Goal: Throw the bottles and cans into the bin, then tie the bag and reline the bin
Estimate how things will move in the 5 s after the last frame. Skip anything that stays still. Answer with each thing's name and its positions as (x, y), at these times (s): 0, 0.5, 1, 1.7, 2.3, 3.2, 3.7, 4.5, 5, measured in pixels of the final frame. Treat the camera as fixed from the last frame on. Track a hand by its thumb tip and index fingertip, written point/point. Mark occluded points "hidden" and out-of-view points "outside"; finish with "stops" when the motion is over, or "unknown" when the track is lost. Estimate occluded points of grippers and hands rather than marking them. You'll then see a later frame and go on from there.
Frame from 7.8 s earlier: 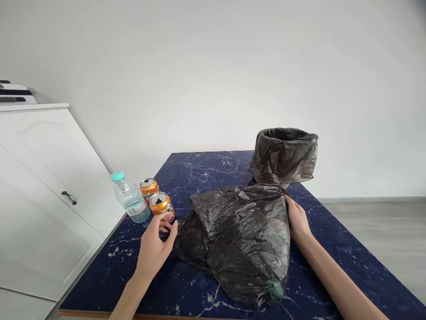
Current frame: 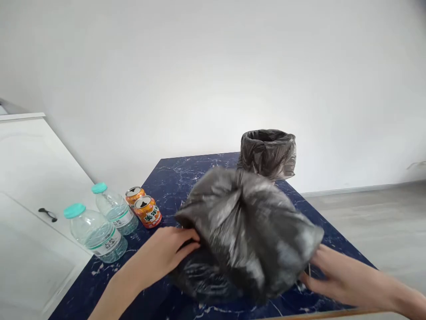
black plastic bag: (246, 233) (237, 263) (225, 262) (230, 256) (232, 249) (241, 257) (238, 266) (240, 238) (249, 234)
left hand: (196, 236)/(199, 247) (201, 245)/(201, 245) (225, 220)/(220, 202) (230, 207)/(227, 194) (214, 215)/(209, 201) (195, 254)/(202, 232) (190, 315)/(198, 259) (189, 252)/(186, 232) (219, 262)/(222, 236)
right hand: (298, 271)/(299, 277) (302, 257)/(305, 253) (264, 269)/(263, 259) (231, 237)/(235, 215) (242, 227)/(238, 210) outside/(236, 278) outside (278, 208)/(277, 197) (224, 246)/(223, 221)

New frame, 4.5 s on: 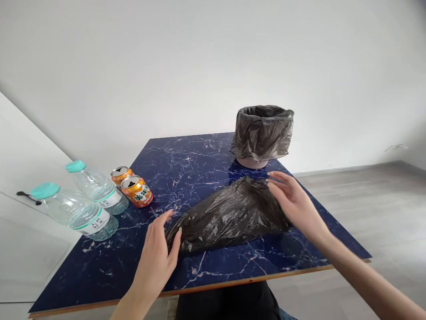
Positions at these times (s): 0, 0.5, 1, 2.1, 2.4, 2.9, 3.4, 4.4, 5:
black plastic bag: (230, 216) (238, 212) (229, 213) (228, 219) (220, 233) (232, 257) (209, 245) (186, 210) (185, 213)
left hand: (178, 231)/(175, 213) (208, 238)/(212, 215) (207, 237)/(210, 213) (178, 223)/(186, 211) (238, 304)/(243, 261) (209, 268)/(217, 263) (170, 246)/(175, 235) (178, 233)/(181, 210) (161, 232)/(160, 213)
right hand: (267, 186)/(266, 176) (214, 223)/(213, 201) (233, 205)/(235, 188) (258, 231)/(253, 212) (250, 270)/(245, 244) outside/(270, 233) (224, 241)/(211, 224) (165, 227)/(167, 207) (165, 235)/(168, 210)

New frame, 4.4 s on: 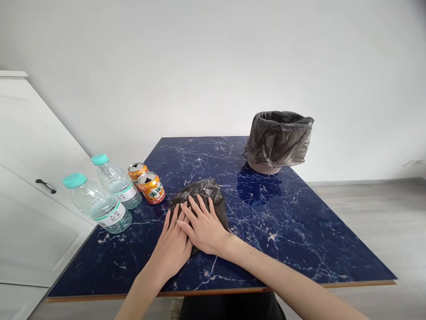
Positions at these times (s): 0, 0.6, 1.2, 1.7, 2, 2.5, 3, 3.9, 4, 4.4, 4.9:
black plastic bag: (200, 209) (198, 212) (245, 201) (298, 202) (299, 200) (290, 193) stops
left hand: (189, 231)/(195, 208) (175, 228)/(174, 210) (176, 228)/(172, 210) (179, 230)/(176, 212) (183, 229)/(181, 212) (221, 199)/(216, 185) (216, 192)/(219, 182) (214, 192)/(217, 179) stops
right hand: (179, 223)/(181, 204) (178, 231)/(180, 207) (229, 210)/(229, 192) (279, 207)/(275, 191) (281, 205)/(278, 189) (229, 197)/(224, 186) (220, 191)/(215, 181) stops

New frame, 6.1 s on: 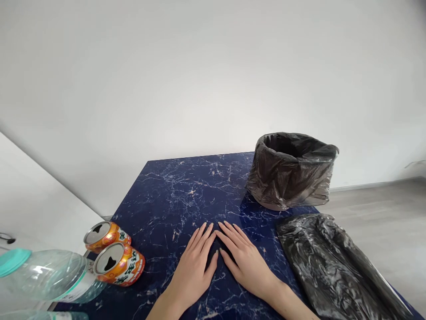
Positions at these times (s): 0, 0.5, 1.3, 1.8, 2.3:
small bin with black liner: (292, 171) (292, 171) (288, 171) (288, 170) (275, 171)
left hand: (217, 254)/(220, 229) (212, 249)/(216, 230) (205, 233)/(208, 239) stops
right hand: (222, 250)/(213, 231) (223, 251)/(211, 225) (275, 167)/(273, 165) (277, 164)/(273, 164) (276, 164)/(269, 162)

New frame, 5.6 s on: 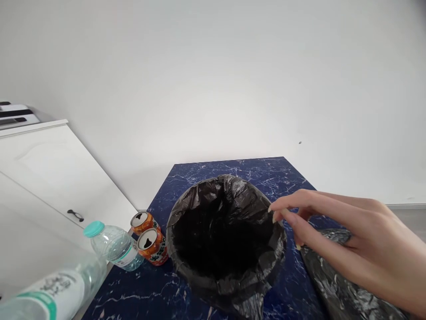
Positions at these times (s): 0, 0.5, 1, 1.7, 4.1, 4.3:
clear plastic bottle with teal cap: hidden hidden (220, 245) (221, 244) (231, 257) (231, 257)
clear plastic bottle with teal cap: (116, 246) (116, 246) (116, 246) (116, 246) hidden (215, 226)
small bin with black liner: (225, 242) (232, 246) (234, 245) (228, 245) (225, 252) (226, 250)
right hand: (283, 217)/(271, 212) (289, 215)/(272, 213) (292, 211)/(273, 207) (286, 212)/(270, 212) (288, 218)/(268, 217) (288, 217)/(269, 215)

